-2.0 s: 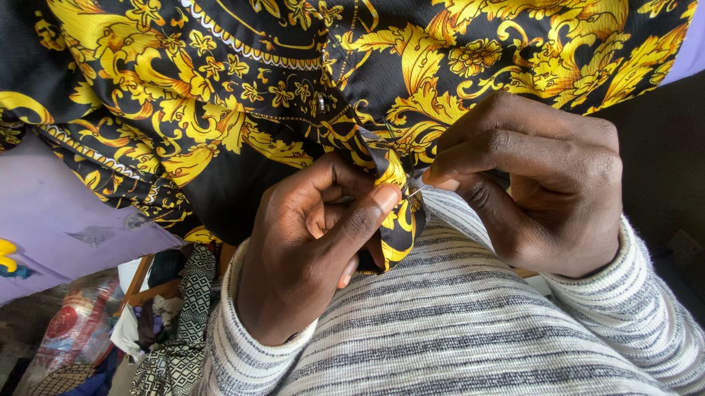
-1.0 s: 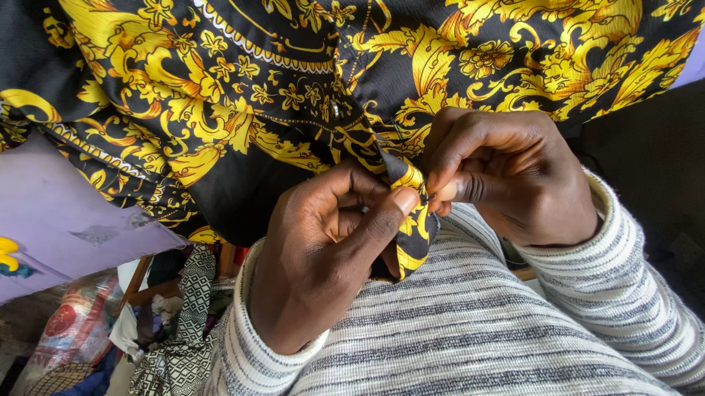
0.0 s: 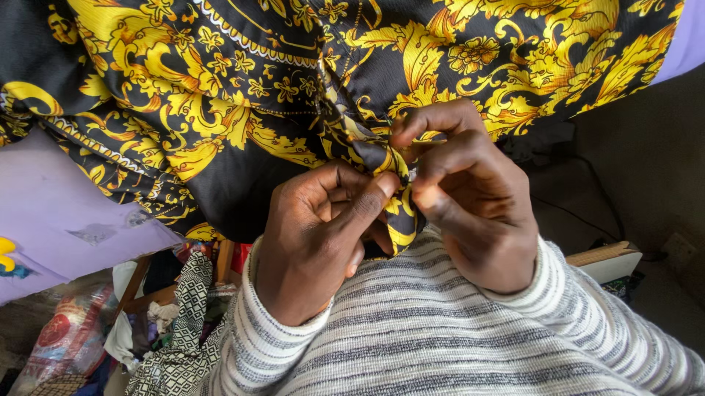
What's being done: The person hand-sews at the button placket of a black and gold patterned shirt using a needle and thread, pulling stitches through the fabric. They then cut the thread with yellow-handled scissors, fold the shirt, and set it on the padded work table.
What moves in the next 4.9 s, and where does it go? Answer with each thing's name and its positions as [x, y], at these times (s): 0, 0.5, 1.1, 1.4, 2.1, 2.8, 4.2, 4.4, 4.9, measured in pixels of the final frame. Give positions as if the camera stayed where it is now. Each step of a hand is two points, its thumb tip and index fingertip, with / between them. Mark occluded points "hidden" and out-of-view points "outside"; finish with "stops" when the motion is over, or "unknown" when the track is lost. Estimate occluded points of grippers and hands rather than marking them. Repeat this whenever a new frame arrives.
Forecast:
black and gold patterned shirt: [325, 93] [322, 87] [325, 69] [330, 70] [336, 36] [364, 18] [337, 70] [341, 71] [341, 101]
left hand: [387, 187]/[391, 199] [375, 179]/[373, 196] [379, 142]/[377, 142] [394, 108]/[386, 112] [390, 64]/[400, 76] [352, 51]/[337, 18] [268, 125]/[274, 112] [316, 138]/[334, 126] [382, 156]/[386, 151]
right hand: [417, 189]/[424, 192] outside/[694, 229] [701, 202]/[687, 212] outside/[700, 153] [399, 90]/[404, 70] [473, 10]/[456, 20] [471, 223]/[448, 231] [454, 247]/[431, 266] [645, 188]/[616, 190]

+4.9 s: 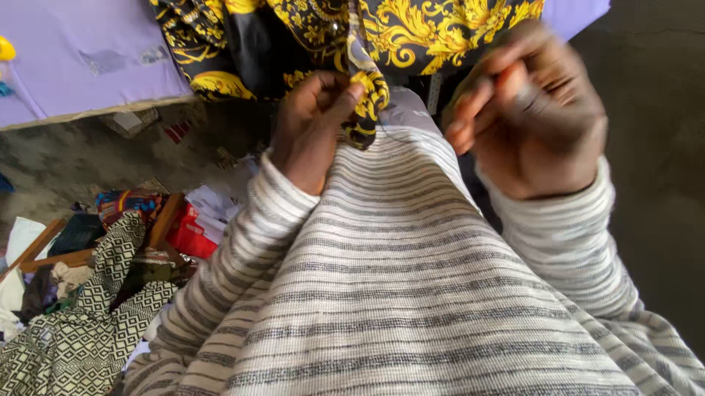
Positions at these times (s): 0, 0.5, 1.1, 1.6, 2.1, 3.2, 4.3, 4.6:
black and gold patterned shirt: [331, 38] [331, 14] [334, 17] [341, 24] [337, 18] [327, 7] [332, 21] [333, 21]
sewing needle with dark thread: hidden [561, 12] [585, 3] outside hidden [407, 125] [387, 129] [389, 129]
left hand: [354, 91]/[357, 93] [345, 96]/[338, 96] [380, 143]/[363, 95] [442, 112]/[402, 79] [356, 93]/[355, 86] [352, 115]/[344, 113] [358, 128]/[349, 126] [358, 127]/[347, 125]
right hand: [517, 76]/[503, 81] [573, 15]/[554, 36] [533, 96]/[516, 110] [622, 16]/[578, 61] [617, 43]/[590, 64] [423, 131]/[416, 125] [405, 146]/[402, 135] [406, 144]/[401, 135]

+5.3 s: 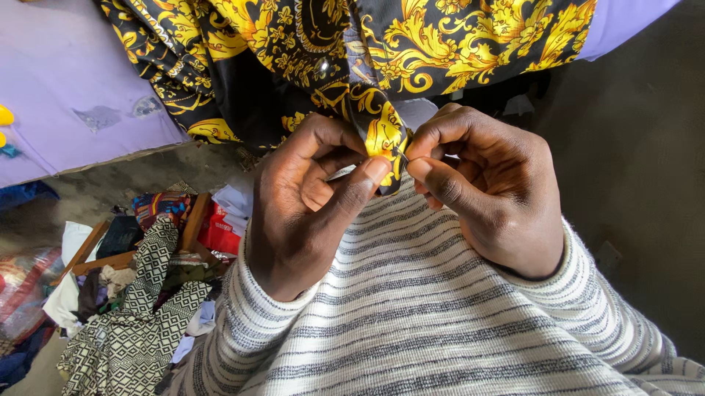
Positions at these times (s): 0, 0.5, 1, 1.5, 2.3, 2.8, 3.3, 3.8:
sewing needle with dark thread: [404, 158] [402, 153] [402, 148] [399, 145] [398, 144] [395, 143] [395, 135] hidden
left hand: [376, 169]/[370, 159] [380, 171]/[382, 154] [380, 172]/[384, 153] [375, 164]/[377, 162] [377, 157]/[374, 154] [377, 160]/[378, 151] [372, 153]/[378, 148] [365, 140]/[358, 139]
right hand: [417, 169]/[416, 157] [418, 165]/[417, 158] [417, 161]/[416, 154] [413, 156]/[412, 148] [419, 157]/[413, 144] [412, 151]/[408, 143] [404, 143]/[417, 131] [383, 133]/[383, 114]

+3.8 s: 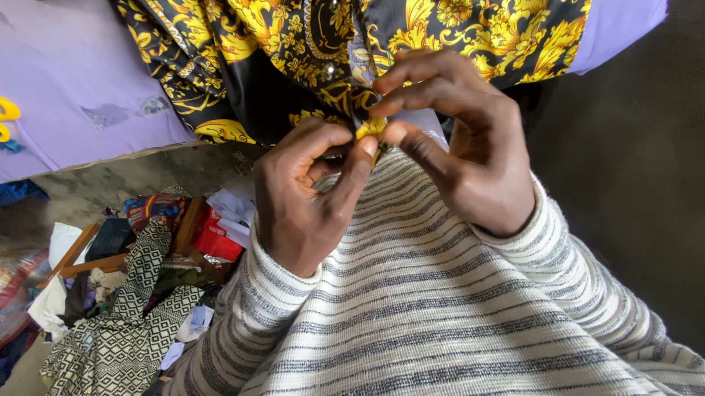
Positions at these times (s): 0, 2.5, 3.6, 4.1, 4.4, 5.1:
black and gold patterned shirt: [339, 53] [298, 44] outside outside outside outside
yellow-handled scissors: [7, 116] [7, 116] [7, 116] outside [71, 71] [492, 110]
left hand: [368, 144]/[360, 143] [320, 132]/[307, 124] [340, 44]/[341, 34] [389, 26]/[382, 19] [383, 39]/[380, 22] [326, 71]/[330, 61]
right hand: [385, 138]/[387, 118] outside outside [61, 61]/outside [130, 58]/[162, 61] [476, 179]/[464, 149]

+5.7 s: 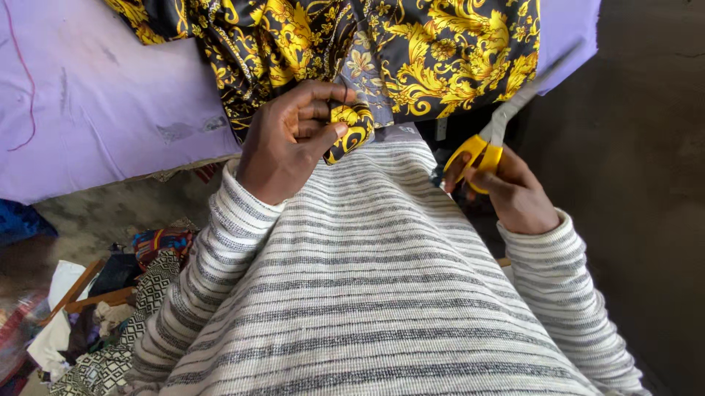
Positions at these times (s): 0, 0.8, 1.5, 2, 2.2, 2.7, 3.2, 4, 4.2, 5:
yellow-handled scissors: [491, 134] [468, 107] [428, 130] [418, 126] [417, 125] [418, 122] [420, 120] [422, 120] stops
left hand: [344, 126]/[350, 94] [350, 124]/[356, 79] [341, 124]/[358, 69] [345, 130]/[363, 73] [340, 134]/[361, 74] [348, 133]/[358, 72] [345, 130]/[358, 69] [347, 130]/[361, 65] [346, 130]/[360, 64] [346, 132]/[352, 63]
right hand: [475, 173]/[467, 164] [477, 154]/[463, 124] [465, 178]/[450, 131] [457, 169]/[447, 123] [456, 165]/[445, 123] [458, 162]/[448, 119] [458, 163]/[449, 119] [461, 158]/[452, 118] [464, 157]/[455, 118] [472, 147]/[458, 120]

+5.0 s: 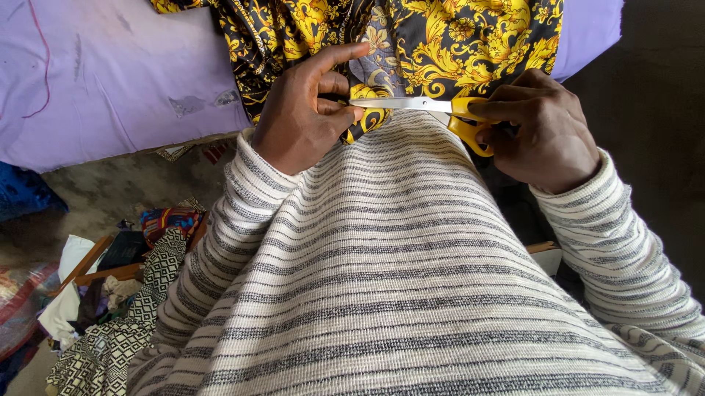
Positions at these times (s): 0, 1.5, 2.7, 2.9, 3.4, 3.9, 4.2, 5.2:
black and gold patterned shirt: [391, 42] outside [386, 27] [385, 27] [387, 40] [367, 47] [361, 42] outside
yellow-handled scissors: [438, 107] [112, 50] stops
left hand: [357, 114]/[367, 43] [316, 116]/[326, 96] [351, 131]/[344, 122] [347, 123]/[344, 116] [333, 137]/[325, 136] [337, 137]/[330, 137] [333, 134]/[328, 133] [449, 77]/[458, 9]
right hand: [484, 135]/[471, 107] [217, 122]/[190, 104] [357, 95]/[353, 94] [357, 95]/[350, 93] [341, 121]/[337, 110] [398, 68]/[394, 50] [375, 60]/[375, 53] [527, 83]/[516, 77]

